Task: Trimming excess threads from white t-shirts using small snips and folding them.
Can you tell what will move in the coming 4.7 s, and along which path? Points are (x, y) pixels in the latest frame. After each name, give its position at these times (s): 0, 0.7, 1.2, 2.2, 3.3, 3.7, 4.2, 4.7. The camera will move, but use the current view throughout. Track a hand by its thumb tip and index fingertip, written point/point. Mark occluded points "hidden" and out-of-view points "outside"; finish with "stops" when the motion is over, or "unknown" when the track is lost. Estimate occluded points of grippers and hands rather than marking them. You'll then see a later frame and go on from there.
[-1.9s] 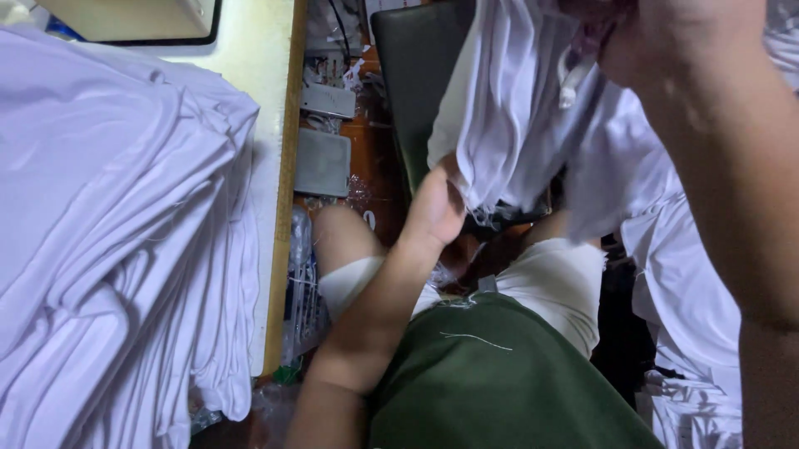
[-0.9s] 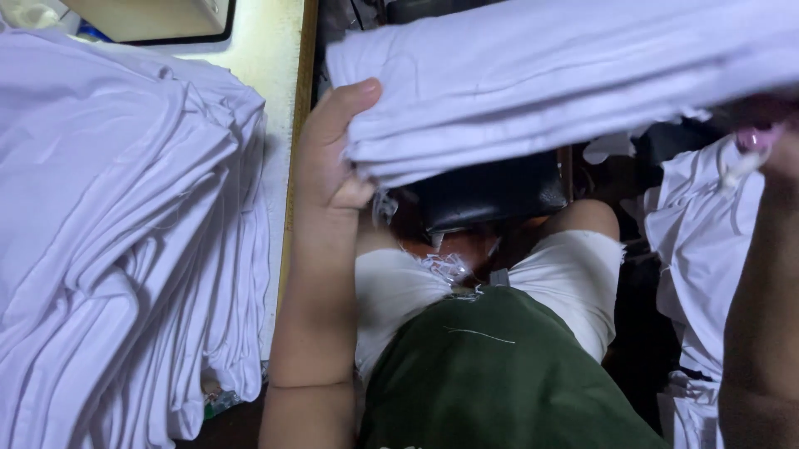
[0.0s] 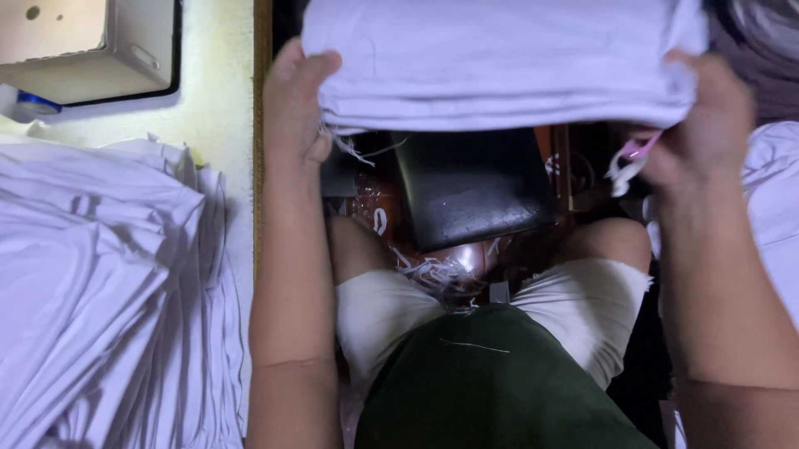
stack of white t-shirts: (499, 62) (454, 126) (456, 114) (444, 112) (444, 99) (438, 115) (446, 133) (450, 133)
small thread snips: (637, 150) (519, 249) hidden hidden (494, 163) (495, 229) (495, 231) (503, 232)
left hand: (341, 61)/(337, 47) (370, 175)/(365, 166) (448, 155)/(430, 133) (491, 199)/(478, 171) (503, 239)/(501, 231) (429, 227)/(410, 228) (351, 198)/(342, 205) (370, 195)/(353, 205)
right hand: (662, 67)/(646, 64) (499, 218)/(508, 217) (516, 150)/(525, 136) (505, 240)/(499, 225) (479, 161)/(480, 158) (485, 231)/(483, 219) (493, 236)/(490, 225) (493, 236)/(492, 227)

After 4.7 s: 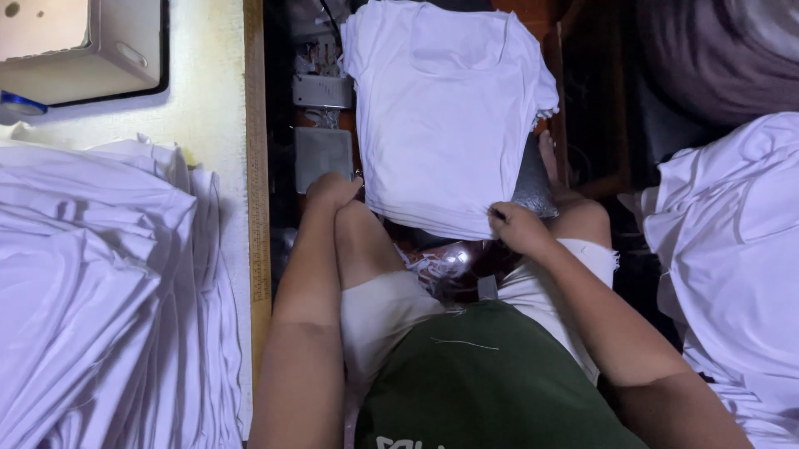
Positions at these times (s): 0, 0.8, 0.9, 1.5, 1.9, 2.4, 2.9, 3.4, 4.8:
stack of white t-shirts: (444, 115) (442, 120) (443, 121) (440, 122) (440, 119) (440, 127) (440, 123) (435, 116) (433, 95)
small thread snips: (499, 216) (477, 218) (469, 214) (478, 224) (485, 218) (502, 204) (497, 188) (483, 204) (484, 174)
left hand: (363, 179)/(346, 190) (351, 179)/(339, 188) (348, 179)/(338, 190) (338, 177)/(333, 188) (334, 178)/(329, 190) (335, 175)/(331, 186) (338, 171)/(328, 179) (341, 172)/(336, 184) (473, 201)/(471, 191)
right hand: (490, 220)/(488, 211) (470, 229)/(467, 202) (466, 221)/(463, 203) (480, 231)/(478, 219) (480, 225)/(479, 213) (491, 210)/(493, 216) (490, 199)/(489, 204) (479, 216)/(476, 201) (475, 179)/(474, 189)

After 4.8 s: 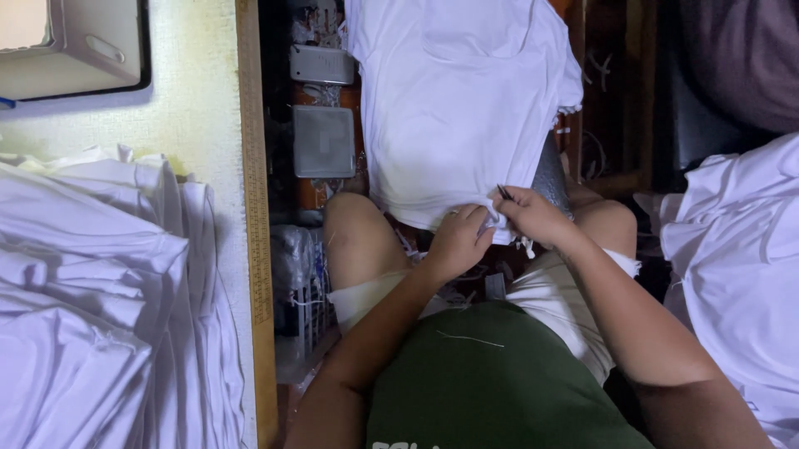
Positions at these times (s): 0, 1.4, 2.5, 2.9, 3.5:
stack of white t-shirts: (454, 106) (465, 114) (462, 121) (465, 126) (456, 117)
small thread snips: (506, 195) (516, 218) (515, 218) (506, 235) (504, 203)
left hand: (493, 226)/(490, 213) (497, 215)/(494, 223) (499, 219)/(496, 231) (442, 157)/(420, 135) (491, 236)/(489, 218)
right hand: (495, 200)/(493, 210) (508, 219)/(507, 209) (518, 221)/(518, 217) (495, 241)/(506, 226) (495, 208)/(497, 220)

